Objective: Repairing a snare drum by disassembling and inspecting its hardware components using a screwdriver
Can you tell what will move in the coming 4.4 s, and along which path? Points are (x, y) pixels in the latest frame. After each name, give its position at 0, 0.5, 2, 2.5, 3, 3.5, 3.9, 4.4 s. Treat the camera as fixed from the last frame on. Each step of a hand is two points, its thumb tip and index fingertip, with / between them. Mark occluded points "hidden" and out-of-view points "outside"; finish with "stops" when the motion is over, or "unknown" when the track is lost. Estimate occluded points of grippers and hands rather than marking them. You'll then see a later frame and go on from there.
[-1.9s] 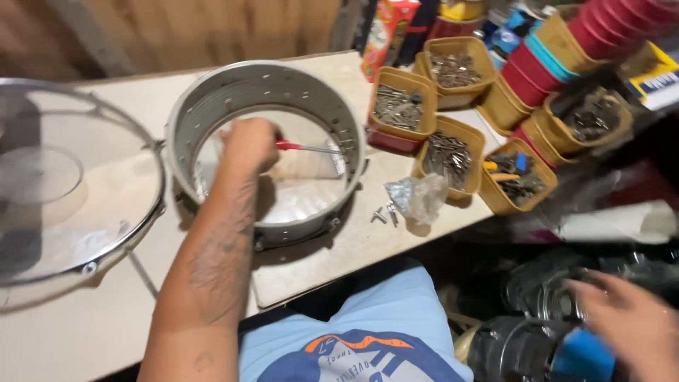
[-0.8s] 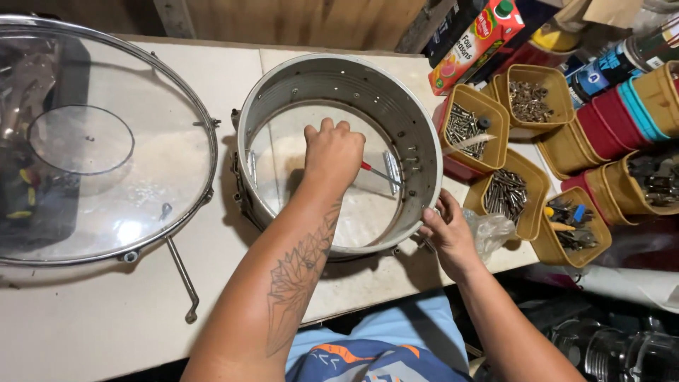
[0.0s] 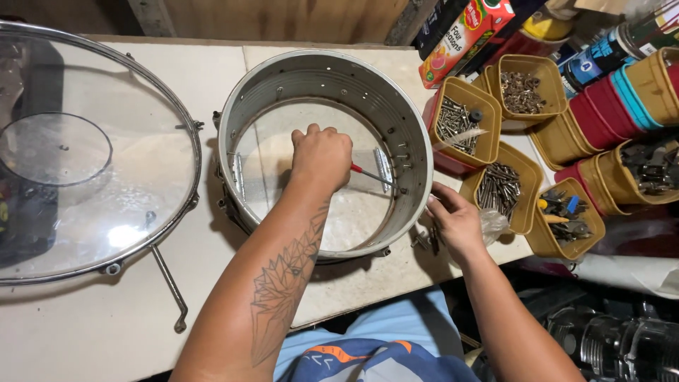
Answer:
left hand: (337, 158)/(341, 159) (338, 161)/(339, 163) (332, 166)/(340, 168) (334, 164)/(330, 167) (327, 186)/(327, 175) (333, 179)/(338, 169) (336, 184)/(335, 170) (327, 164)/(329, 148)

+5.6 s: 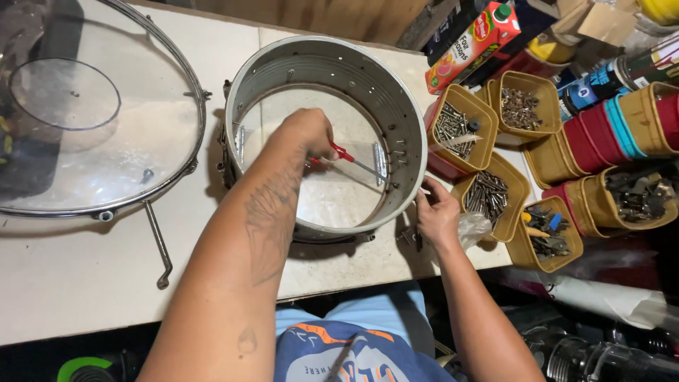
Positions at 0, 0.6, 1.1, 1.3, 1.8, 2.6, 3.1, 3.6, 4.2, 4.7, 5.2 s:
red-handled screwdriver: (348, 157) (354, 152) (345, 147) (342, 153) (340, 148) (342, 150) (340, 143) (343, 145) (340, 146) (347, 146) (357, 148)
left hand: (336, 158)/(335, 145) (338, 138)/(332, 132) (327, 159)/(326, 145) (336, 157)/(329, 147) (330, 141)/(323, 135) (335, 123)/(321, 136) (333, 129)/(322, 135) (335, 136)/(325, 135) (342, 125)/(326, 128) (343, 115)/(327, 121) (341, 115)/(329, 122)

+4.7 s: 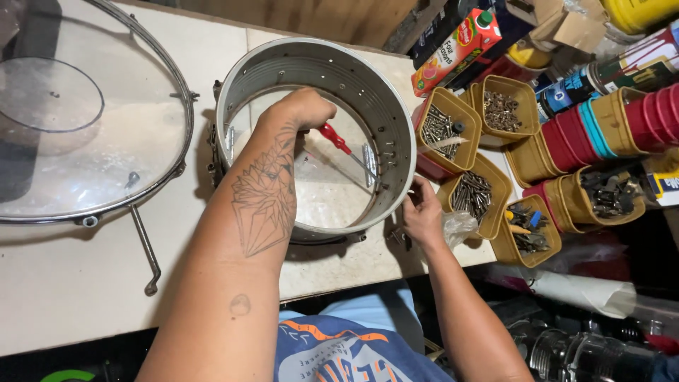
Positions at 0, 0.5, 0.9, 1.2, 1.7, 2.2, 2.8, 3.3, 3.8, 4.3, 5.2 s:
metal snare drum: (314, 141) (310, 140) (312, 140) (312, 140) (312, 140) (312, 140) (312, 140) (314, 140) (369, 155) (362, 158) (317, 158)
red-handled screwdriver: (343, 146) (349, 148) (362, 115) (394, 204) (225, 279) (190, 313) (212, 280) (274, 343) stops
left hand: (334, 117)/(318, 123) (332, 117)/(320, 124) (330, 88)/(319, 99) (324, 196)/(328, 177) (180, 293)/(179, 269) (147, 323)/(143, 306) (204, 280)/(185, 273) (375, 229)/(363, 219) (464, 152)/(421, 146) (511, 127)/(471, 105) (477, 87)/(468, 65)
right hand: (403, 200)/(410, 184) (408, 196)/(417, 180) (407, 202)/(414, 185) (401, 243)/(400, 233) (383, 256)/(380, 249) (411, 274)/(408, 266) (401, 273)/(397, 264) (409, 281)/(408, 270) (440, 237)/(444, 220) (511, 218)/(516, 207) (402, 244)/(398, 234)

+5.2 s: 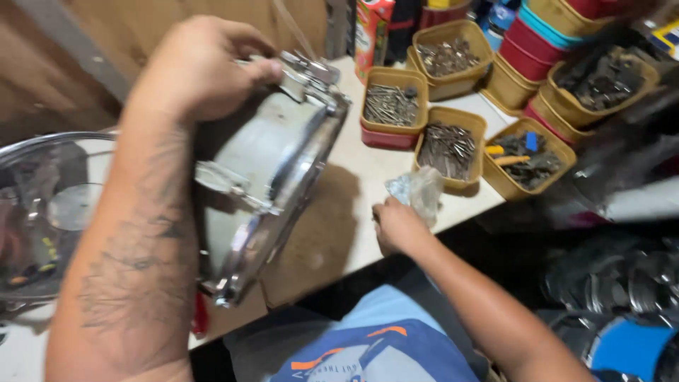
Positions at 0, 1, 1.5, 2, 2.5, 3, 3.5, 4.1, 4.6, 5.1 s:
metal snare drum: (265, 175) (274, 172) (278, 173) stops
T-shaped metal drum key: hidden hidden hidden hidden (370, 160) (356, 125) (359, 119) (360, 118) (354, 127) hidden
right hand: (377, 219)/(375, 212) (374, 218)/(370, 222) (358, 217)/(354, 208) (360, 225)/(362, 218) (364, 164)/(368, 158) (365, 122)/(371, 112) (365, 116)/(366, 108) (349, 137)/(365, 116) (353, 138)/(354, 122) (340, 110)/(341, 113)

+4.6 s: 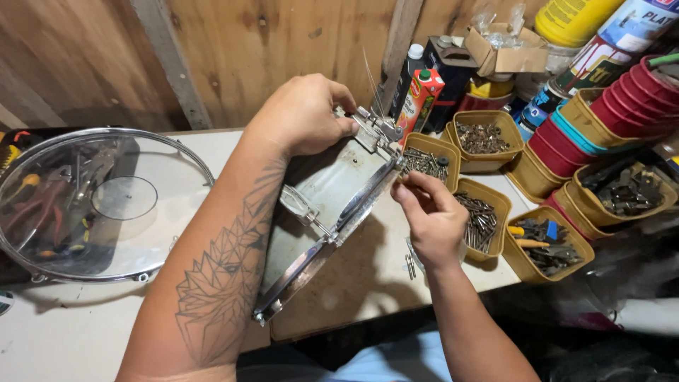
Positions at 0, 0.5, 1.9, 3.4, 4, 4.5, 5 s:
right hand: (405, 188)/(409, 174) (406, 162)/(404, 164) (384, 149)/(392, 154) (381, 145)/(387, 148) (385, 147)/(390, 151) (383, 147)/(387, 150) (381, 148)/(393, 154)

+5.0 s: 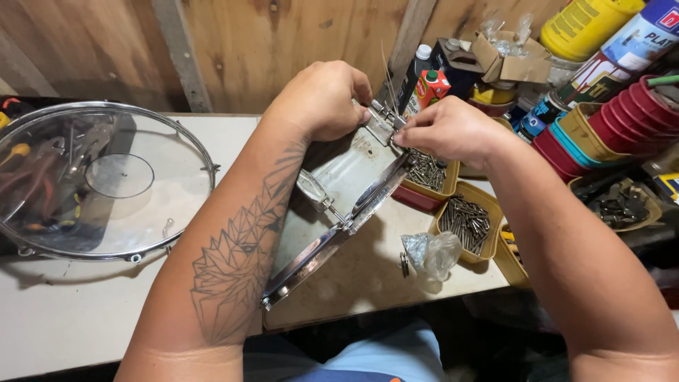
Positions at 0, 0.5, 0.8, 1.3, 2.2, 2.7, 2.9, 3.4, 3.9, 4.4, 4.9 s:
left hand: (368, 116)/(369, 103) (367, 116)/(370, 106) (366, 115)/(370, 105) (368, 118)/(376, 103) (373, 124)/(374, 109) stops
right hand: (392, 144)/(405, 151) (393, 145)/(400, 148) (392, 145)/(401, 148) (400, 141)/(402, 147) (419, 163)/(422, 173) (422, 170)/(424, 172) (424, 175)/(426, 177) (425, 162)/(420, 179) (421, 172)/(427, 169) (427, 164)/(424, 171) (425, 169)/(427, 168)

